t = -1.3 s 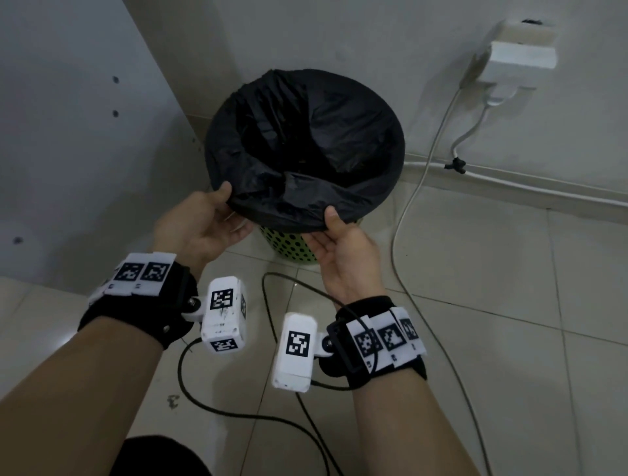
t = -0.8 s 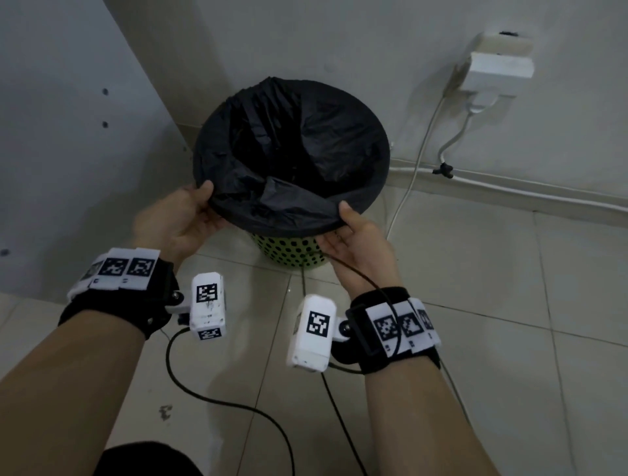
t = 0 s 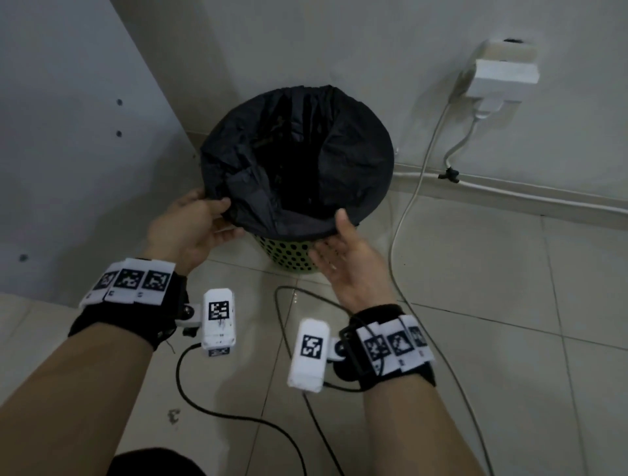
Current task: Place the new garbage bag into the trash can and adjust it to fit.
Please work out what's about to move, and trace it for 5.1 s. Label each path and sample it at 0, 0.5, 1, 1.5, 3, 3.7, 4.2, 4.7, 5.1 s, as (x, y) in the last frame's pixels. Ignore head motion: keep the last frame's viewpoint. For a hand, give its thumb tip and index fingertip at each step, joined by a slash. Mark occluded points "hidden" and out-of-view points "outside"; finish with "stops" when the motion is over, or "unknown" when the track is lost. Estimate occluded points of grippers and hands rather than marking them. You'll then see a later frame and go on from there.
green perforated trash can: (295, 191) (296, 196) (303, 197) (300, 198) (313, 194) (317, 199) (323, 200) (358, 236) (381, 296)
black garbage bag: (296, 162) (298, 168) (303, 168) (300, 170) (315, 165) (317, 172) (325, 174) (356, 228) (393, 294)
left hand: (228, 201)/(229, 187) (220, 200)/(231, 184) (226, 189)/(234, 182) (218, 187)/(232, 189) (242, 198)/(252, 198) (239, 199)/(247, 198) (259, 204)/(261, 207) (269, 229)/(271, 216) (277, 266)/(277, 253)
right hand: (334, 214)/(325, 222) (345, 216)/(333, 224) (348, 216)/(339, 215) (317, 230)/(315, 225) (359, 212)/(350, 212) (385, 200)/(376, 209) (386, 217)/(377, 216) (317, 237)/(314, 240) (309, 295)/(332, 261)

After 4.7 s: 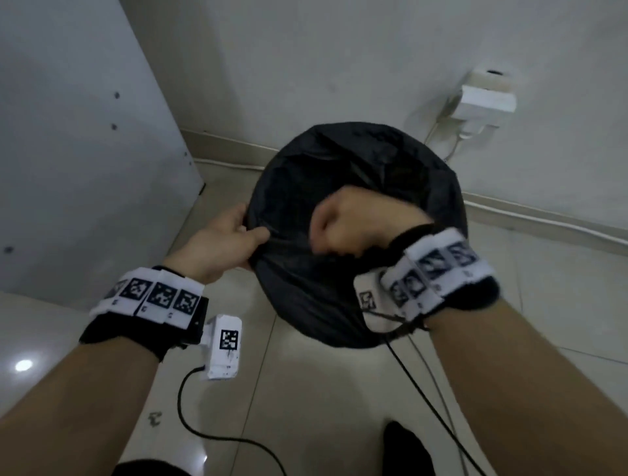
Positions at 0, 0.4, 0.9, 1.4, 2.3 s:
green perforated trash can: (353, 240) (376, 297) (367, 280) (383, 310) (297, 218)
black garbage bag: (353, 234) (382, 297) (367, 277) (388, 307) (298, 211)
left hand: (269, 231)/(271, 218) (279, 266)/(276, 254) (282, 255)/(281, 243) (298, 267)/(285, 258) (216, 218)/(212, 217)
right hand: (317, 240)/(314, 243) (299, 297)/(321, 264) (359, 247)/(352, 256) (353, 257)/(366, 240) (390, 235)/(386, 258)

